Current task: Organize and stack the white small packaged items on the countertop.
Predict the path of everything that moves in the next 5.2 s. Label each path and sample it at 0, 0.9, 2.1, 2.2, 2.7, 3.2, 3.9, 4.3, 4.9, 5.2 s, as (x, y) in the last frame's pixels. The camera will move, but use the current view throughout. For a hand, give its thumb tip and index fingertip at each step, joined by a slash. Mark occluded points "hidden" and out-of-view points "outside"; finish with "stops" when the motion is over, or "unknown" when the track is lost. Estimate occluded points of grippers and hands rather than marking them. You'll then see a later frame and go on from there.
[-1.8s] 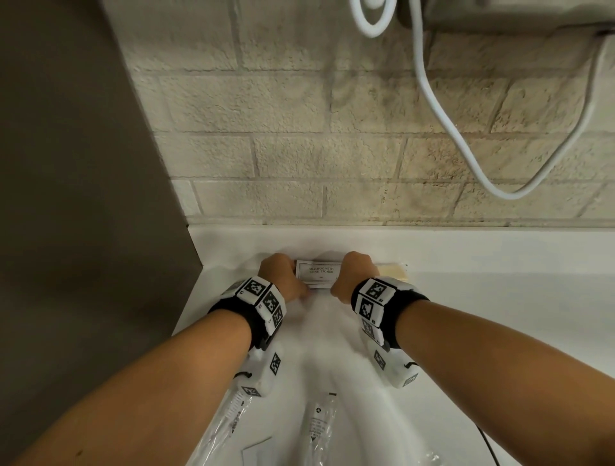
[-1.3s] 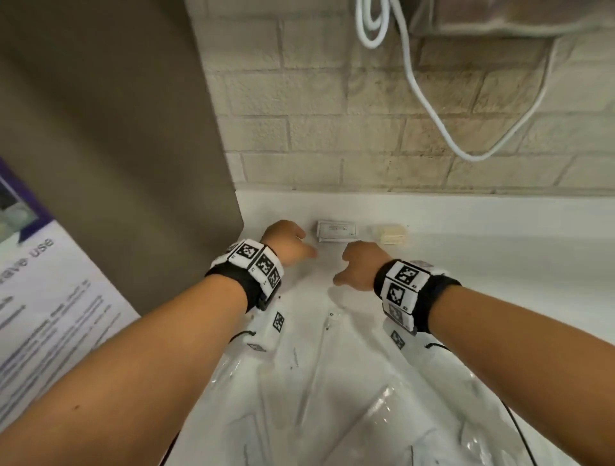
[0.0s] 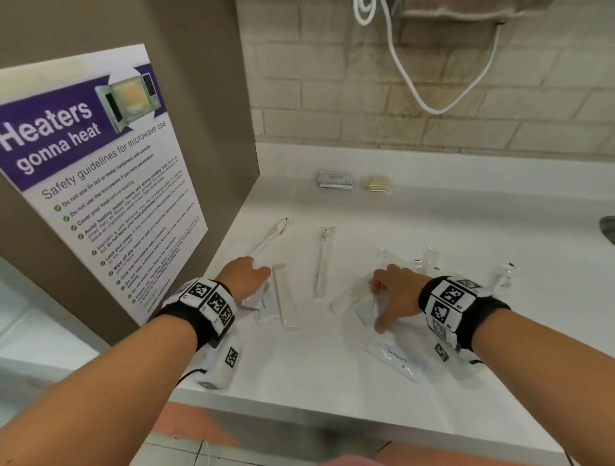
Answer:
bunch of small white sachets: (370, 310) (363, 348) (374, 216) (374, 213) (358, 199) stops
left hand: (265, 269)/(258, 277) (312, 295)/(295, 276) (370, 211)/(366, 206) (368, 211)/(366, 203) (347, 195)/(344, 187) (347, 192)/(344, 184) (348, 194)/(346, 185) (344, 197)/(342, 187) (353, 195)/(350, 185) (351, 189)/(353, 185)
right hand: (375, 332)/(374, 294) (386, 366)/(381, 343) (376, 218)/(392, 211) (373, 215)/(388, 212) (388, 206)/(384, 200) (383, 209)/(374, 204) (382, 212)/(372, 210) (393, 193)/(401, 187) (365, 203)/(373, 200) (367, 203)/(368, 194)

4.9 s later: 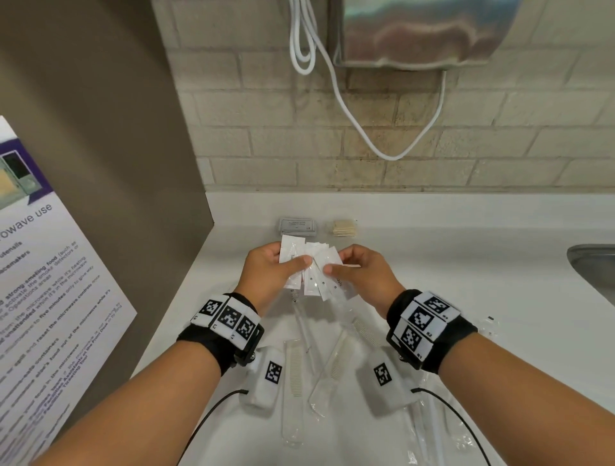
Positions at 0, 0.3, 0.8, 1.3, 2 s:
left hand: (309, 259)/(306, 247) (307, 253)/(309, 245) (314, 248)/(322, 243) (308, 249)/(320, 246) (304, 252)/(312, 249)
right hand: (324, 268)/(333, 263) (326, 266)/(328, 254) (310, 256)/(324, 253) (309, 256)/(327, 251) (301, 300)/(309, 234)

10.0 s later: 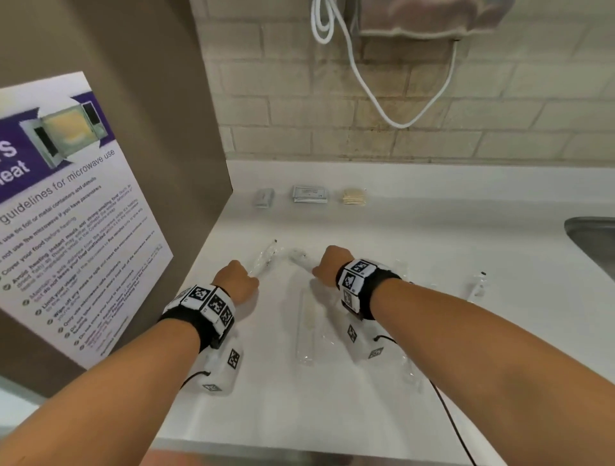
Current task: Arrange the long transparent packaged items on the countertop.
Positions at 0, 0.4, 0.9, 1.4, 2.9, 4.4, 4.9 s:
toothbrush in long clear wrapper: (258, 266) (367, 254) (414, 292) (381, 299) (412, 201) (385, 213) (384, 215)
toothbrush in long clear wrapper: (312, 267) (450, 265) (459, 309) (437, 303) (435, 206) (431, 221) (433, 207)
toothbrush in long clear wrapper: (477, 290) (477, 290) (456, 324) (442, 325) (434, 222) (444, 218) (444, 209)
toothbrush in long clear wrapper: (407, 327) (407, 327) (395, 333) (380, 293) (401, 227) (400, 220) (392, 217)
toothbrush in long clear wrapper: (420, 336) (420, 336) (420, 336) (387, 289) (409, 226) (411, 222) (403, 210)
left hand: (251, 283)/(244, 284) (381, 269)/(357, 266) (425, 309)/(393, 286) (382, 284)/(372, 286) (409, 202)/(408, 207) (387, 216)/(374, 208) (389, 218)/(379, 204)
right hand: (311, 263)/(326, 274) (441, 276)/(459, 275) (459, 317)/(477, 321) (428, 294)/(443, 292) (430, 214)/(440, 210) (441, 212)/(453, 212) (403, 227)/(392, 213)

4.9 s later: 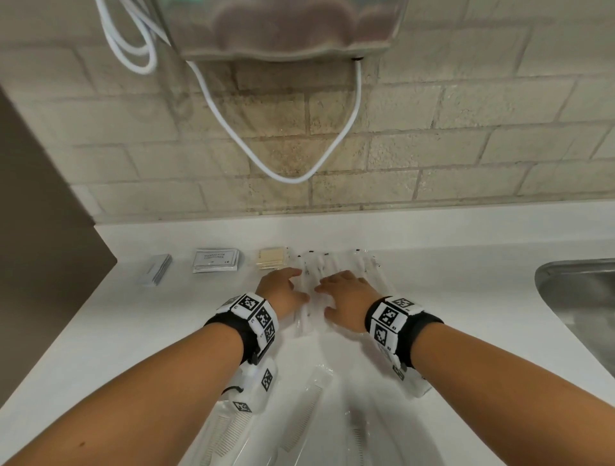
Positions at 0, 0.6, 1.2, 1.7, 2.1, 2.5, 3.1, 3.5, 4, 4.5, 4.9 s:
toothbrush in long clear wrapper: (299, 293) (294, 289) (294, 288) (300, 266) stops
toothbrush in long clear wrapper: (366, 274) (366, 274) (366, 274) (370, 289) (361, 287) (359, 286) (357, 287) (357, 287) (356, 274) stops
toothbrush in long clear wrapper: (381, 277) (381, 277) (381, 277) (381, 282) (376, 276) (373, 275) (378, 287) (382, 282) (395, 280) (388, 282) (382, 283)
toothbrush in long clear wrapper: (315, 288) (303, 289) (303, 288) (314, 259) (314, 261) (313, 260) (315, 277) (317, 272) (318, 267) stops
toothbrush in long clear wrapper: (329, 279) (328, 275) (327, 270) (333, 292) (331, 270) (330, 268) (333, 262) stops
left hand: (309, 293)/(300, 270) (304, 295)/(298, 272) (304, 295)/(294, 274) (344, 303)/(343, 279) (354, 311)/(349, 287) (352, 309)/(347, 283) (328, 302)/(321, 280) (336, 294)/(330, 273) (368, 311)/(369, 290) stops
right hand: (326, 307)/(314, 283) (315, 302)/(312, 274) (315, 312)/(311, 279) (385, 313)/(371, 285) (374, 312)/(363, 283) (371, 309)/(359, 283) (381, 299)/(376, 276) (386, 298)/(382, 275) (399, 290)/(408, 283) (401, 295)/(398, 289) (386, 292)/(393, 282)

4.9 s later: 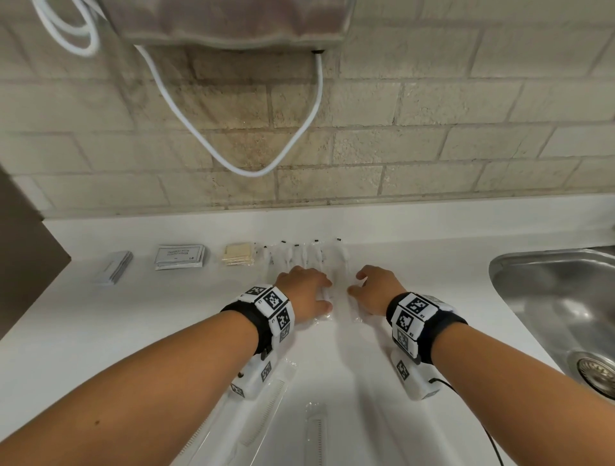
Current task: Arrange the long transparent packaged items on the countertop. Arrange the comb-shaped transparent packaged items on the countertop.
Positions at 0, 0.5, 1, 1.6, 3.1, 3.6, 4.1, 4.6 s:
toothbrush in long clear wrapper: (347, 277) (345, 276) (348, 263) (345, 263) (340, 275) (343, 281) stops
comb in clear wrapper: (191, 429) (191, 429) (191, 429) (191, 429) (191, 429) (191, 429) (205, 412) (122, 396)
comb in clear wrapper: (315, 435) (315, 435) (315, 435) (315, 435) (315, 435) (315, 435) (338, 427) (289, 371)
left hand: (333, 303)/(332, 280) (328, 304)/(325, 279) (290, 297)/(293, 280) (291, 296)/(292, 280) (334, 306)/(331, 277) (279, 330)/(273, 303) (208, 445)/(198, 406) (116, 423)/(109, 423)
right hand: (350, 285)/(358, 276) (348, 294)/(356, 271) (320, 309)/(319, 282) (326, 309)/(323, 284) (345, 288)/(354, 268) (327, 359)/(347, 354) outside (240, 433)/(276, 404)

